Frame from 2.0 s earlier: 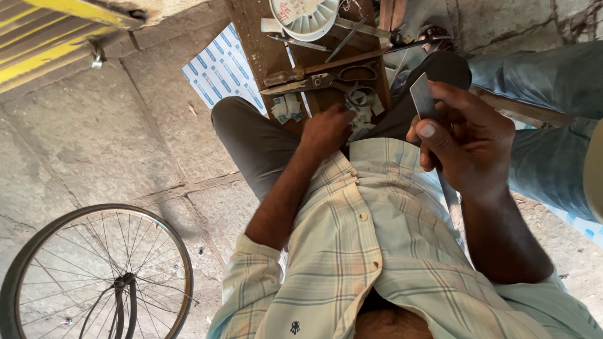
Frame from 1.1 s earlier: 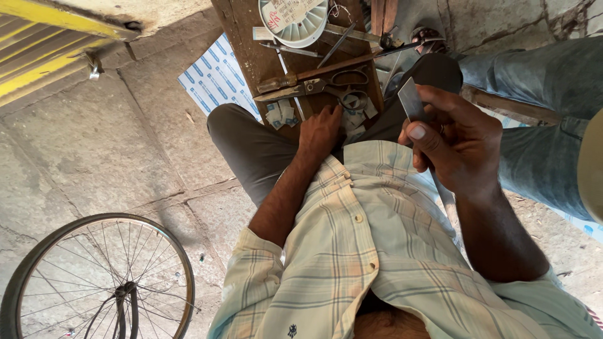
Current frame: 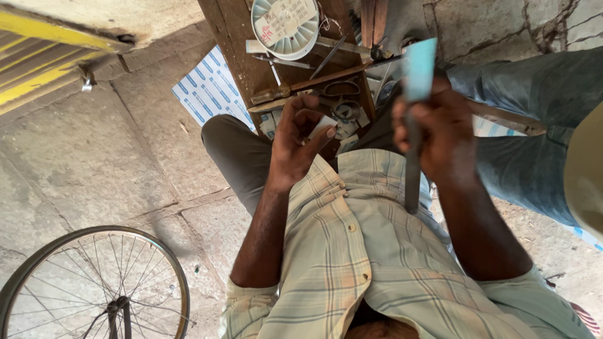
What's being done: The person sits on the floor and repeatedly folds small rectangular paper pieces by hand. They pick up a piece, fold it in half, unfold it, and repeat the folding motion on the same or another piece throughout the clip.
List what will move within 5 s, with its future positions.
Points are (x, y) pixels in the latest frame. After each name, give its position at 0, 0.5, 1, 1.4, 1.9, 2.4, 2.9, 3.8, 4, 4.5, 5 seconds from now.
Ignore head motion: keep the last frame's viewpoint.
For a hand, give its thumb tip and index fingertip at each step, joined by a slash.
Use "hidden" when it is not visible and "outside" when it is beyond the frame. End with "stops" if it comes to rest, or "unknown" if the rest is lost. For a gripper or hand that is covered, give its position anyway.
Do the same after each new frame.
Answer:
steel ruler: (417, 92) (361, 125) (360, 113) (357, 142) (359, 154) (364, 160) (372, 166) (401, 168) (401, 123) (405, 126) (417, 135)
small white and blue paper piece: (324, 126) (329, 133) (333, 138) (329, 150) (339, 140) (338, 145) (341, 147) (344, 162) (349, 160) (354, 167) (354, 165)
left hand: (331, 130)/(320, 108) (336, 140)/(339, 132) (342, 148)/(340, 137) (346, 157)/(341, 144) (341, 163)/(342, 148) (338, 163)/(337, 152) (344, 166)/(346, 155) (338, 178)/(344, 170) (344, 168)/(346, 150) (347, 170)/(343, 158) (356, 171)/(348, 158)
right hand: (416, 105)/(407, 92) (372, 150)/(365, 115) (377, 148)/(368, 112) (364, 161)/(357, 128) (364, 170)/(355, 135) (367, 181)/(352, 140) (383, 187)/(344, 137) (377, 180)/(368, 120) (386, 141)/(363, 134) (372, 163)/(364, 155) (368, 161)/(374, 157)

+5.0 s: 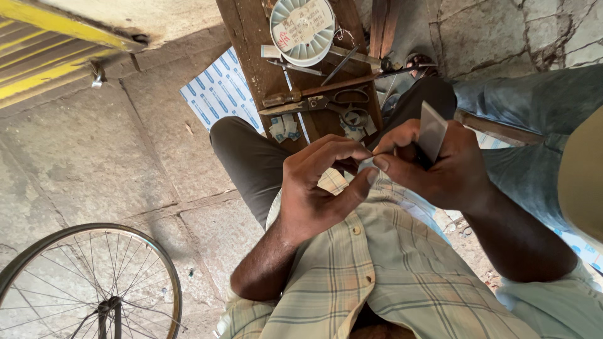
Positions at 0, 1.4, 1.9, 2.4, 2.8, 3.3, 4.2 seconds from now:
steel ruler: (432, 137) (382, 139) (374, 150) (384, 123) (376, 123) (456, 106) (417, 148)
small white and blue paper piece: (368, 163) (378, 158) (373, 170) (387, 149) (381, 168) (372, 151) (352, 148)
left hand: (371, 168)/(365, 155) (369, 155)/(363, 152) (343, 161)/(342, 160) (379, 164)/(369, 146) (368, 160)/(367, 157) (358, 150)/(358, 136) (357, 156)/(351, 117)
right hand: (382, 160)/(388, 156) (404, 143)/(375, 146) (384, 146)/(383, 158) (383, 147)/(382, 134) (381, 136)/(380, 150) (436, 131)/(419, 126) (375, 155)/(377, 152)

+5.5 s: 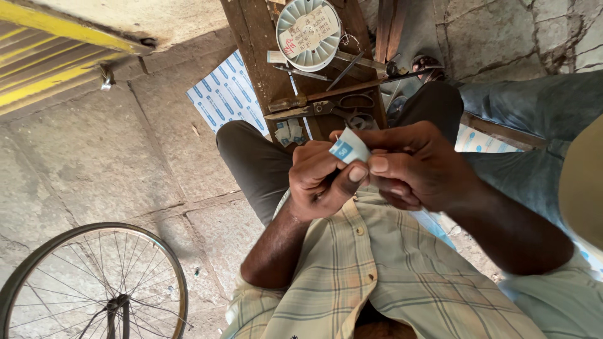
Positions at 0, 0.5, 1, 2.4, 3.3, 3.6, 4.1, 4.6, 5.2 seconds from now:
steel ruler: (379, 153) (447, 108) (376, 115) (371, 127) (369, 139) (384, 151) (392, 162) (384, 177) (432, 108)
small white and blue paper piece: (350, 148) (335, 177) (350, 129) (333, 137) (347, 123) (347, 128) (354, 156) (363, 188) (372, 147)
left hand: (362, 167)/(361, 171) (340, 184)/(347, 188) (351, 144)/(360, 143) (350, 142)/(348, 129) (346, 143)/(349, 133) (350, 149)/(352, 141) (352, 151)/(354, 144) (363, 185)/(363, 167) (372, 154)/(364, 138)
right hand: (374, 158)/(342, 137) (413, 129)/(370, 103) (386, 138)/(386, 93) (372, 151)/(367, 111) (368, 164)/(360, 123) (395, 178)/(356, 116) (393, 206)/(352, 124) (383, 208)/(356, 151) (393, 141)/(382, 137)

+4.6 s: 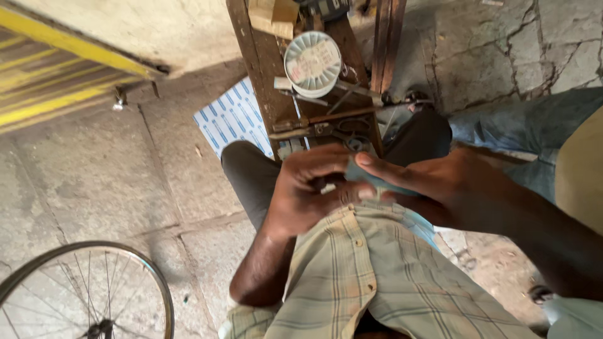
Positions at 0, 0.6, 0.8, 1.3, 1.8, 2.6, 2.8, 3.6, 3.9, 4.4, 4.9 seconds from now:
steel ruler: (386, 184) (430, 125) (432, 129) (450, 138) (445, 159) (448, 157) (451, 161) (443, 153) (442, 153) (462, 163) (416, 147)
small white and blue paper piece: (367, 192) (376, 158) (378, 160) (384, 166) (384, 169) (384, 179) (385, 178) (380, 180) (379, 188) (382, 169) (391, 173)
left hand: (368, 190)/(368, 173) (376, 163)/(370, 147) (378, 163)/(373, 153) (384, 170)/(381, 160) (384, 174)/(379, 162) (379, 177)/(379, 170) (377, 178)/(379, 172) (376, 175)/(374, 170) (373, 174)/(374, 171) (372, 162)/(369, 158) (380, 169)/(374, 164)
right hand: (385, 214)/(363, 158) (394, 153)/(384, 150) (394, 157)/(386, 154) (398, 166)/(397, 158) (396, 170)/(397, 164) (398, 180)/(402, 176) (397, 177)/(401, 174) (390, 180)/(390, 173) (391, 178)/(389, 174) (480, 177)/(452, 141) (421, 144)/(399, 148)

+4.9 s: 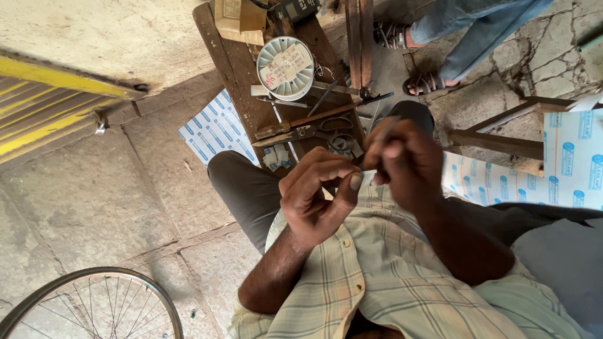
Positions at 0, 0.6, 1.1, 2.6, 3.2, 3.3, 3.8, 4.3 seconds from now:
steel ruler: (390, 148) (354, 164) (348, 174) (413, 135) (376, 177) (374, 182) (400, 157) (396, 149)
small white and blue paper piece: (367, 177) (360, 191) (354, 191) (342, 165) (341, 183) (338, 191) (338, 163) (336, 155)
left hand: (357, 174)/(351, 170) (354, 183)/(347, 178) (346, 188)/(337, 183) (336, 160)/(335, 149) (343, 175)/(335, 151) (341, 181)/(333, 156) (356, 184)/(349, 169) (347, 171)/(345, 181)
right hand: (393, 146)/(375, 150) (364, 175)/(359, 177) (358, 188)/(352, 182) (369, 154)/(370, 144) (349, 188)/(356, 179) (348, 194)/(354, 182) (362, 168)/(362, 165) (358, 166)/(355, 165)

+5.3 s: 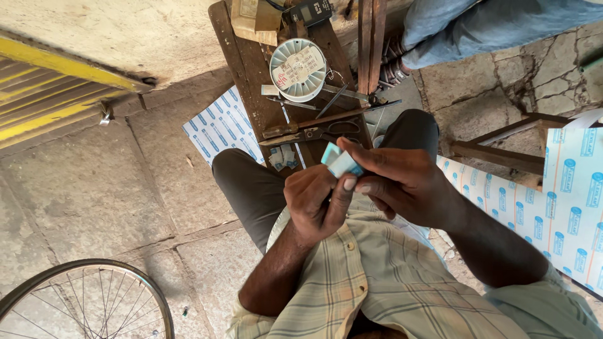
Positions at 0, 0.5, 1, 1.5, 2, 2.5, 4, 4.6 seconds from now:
steel ruler: (356, 168) (322, 191) (330, 199) (472, 131) (432, 128) (424, 134) (405, 140) (366, 139)
small white and blue paper piece: (343, 165) (340, 197) (348, 211) (300, 179) (291, 126) hidden hidden hidden
left hand: (351, 177)/(344, 185) (353, 217)/(348, 225) (358, 236)/(356, 236) (302, 193)/(305, 208) (293, 141)/(288, 149) (273, 153)/(266, 159) (333, 167)/(326, 161) (348, 161)/(351, 146)
right hand: (359, 189)/(345, 141) (366, 209)/(337, 183) (376, 214)/(340, 194) (460, 159)/(437, 112) (436, 148)/(430, 115) (430, 155)/(420, 118) (410, 150)/(406, 119) (382, 161)/(373, 134)

